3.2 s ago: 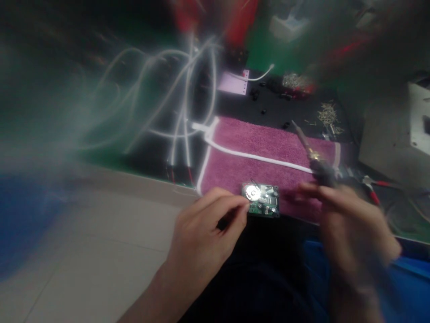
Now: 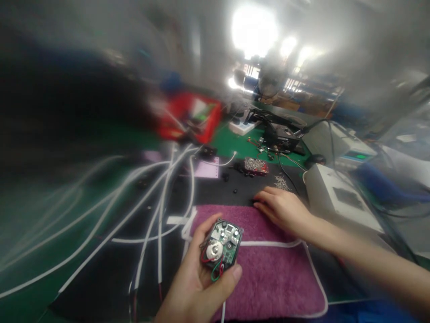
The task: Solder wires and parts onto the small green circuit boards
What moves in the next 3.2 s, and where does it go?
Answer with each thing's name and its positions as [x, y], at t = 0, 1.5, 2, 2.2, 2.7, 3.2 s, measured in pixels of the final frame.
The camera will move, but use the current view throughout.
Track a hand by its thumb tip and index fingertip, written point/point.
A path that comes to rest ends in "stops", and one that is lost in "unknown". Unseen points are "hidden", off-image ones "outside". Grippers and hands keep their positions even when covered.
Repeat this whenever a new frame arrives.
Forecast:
green circuit board in black housing with white cable: [221, 246] hidden [219, 253] [222, 254] [229, 252] [231, 254]
right hand: [258, 205]/[255, 203] [299, 200]/[294, 197] [289, 184]/[292, 179] [286, 184]/[289, 177] [285, 205]/[288, 203] [247, 260]/[243, 259]

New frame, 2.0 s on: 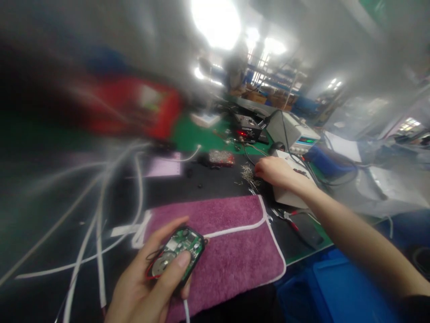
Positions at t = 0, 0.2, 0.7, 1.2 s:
green circuit board in black housing with white cable: [177, 256] [180, 255] [189, 251] [188, 254]
left hand: [193, 244]/[182, 223] [192, 243]/[184, 223] [189, 250]/[191, 221] [185, 253]/[193, 220]
right hand: [254, 173]/[257, 167] [252, 173]/[254, 166] [246, 192]/[249, 190] [205, 254]/[199, 255]

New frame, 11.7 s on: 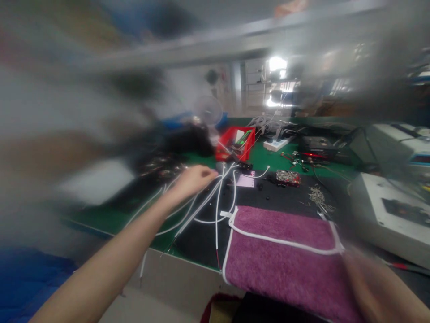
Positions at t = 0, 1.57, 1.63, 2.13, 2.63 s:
green circuit board in black housing with white cable: hidden [290, 262] [285, 267] [273, 275] [270, 275]
left hand: [216, 178]/[212, 174] [248, 297]/[256, 292] [245, 297]/[251, 290] [264, 289]/[263, 262] [232, 258]/[232, 245]

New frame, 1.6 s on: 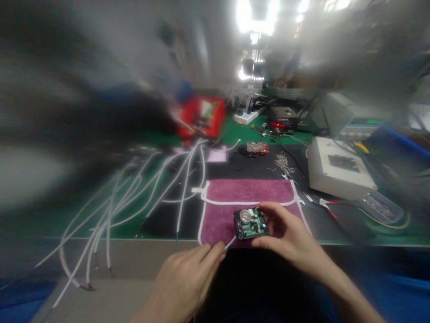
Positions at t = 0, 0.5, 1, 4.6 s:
green circuit board in black housing with white cable: [251, 223] [241, 232] stops
left hand: [217, 256]/[224, 249] [235, 244]/[233, 224] [204, 228]/[203, 217] [211, 241]/[207, 237]
right hand: [252, 240]/[257, 208] [250, 243]/[247, 217] [260, 245]/[260, 216] [316, 220]/[304, 221]

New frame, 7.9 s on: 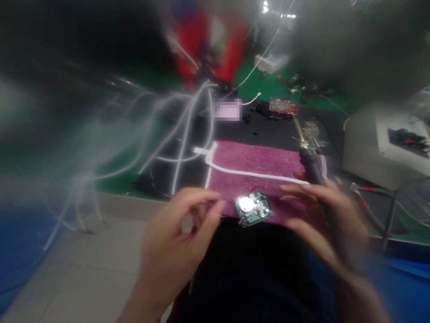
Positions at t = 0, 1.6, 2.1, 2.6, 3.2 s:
black-handled soldering iron: [312, 167] [279, 172] [280, 174] [281, 175] [284, 174]
thin silver solder wire: [219, 200] [207, 175] [204, 158] [212, 158] [234, 196]
left hand: [220, 206]/[220, 197] [206, 183]/[212, 173] [199, 167]/[208, 164] [209, 170]/[214, 162] [234, 201]/[234, 192]
right hand: [287, 223]/[302, 192] [256, 223]/[271, 187] unknown

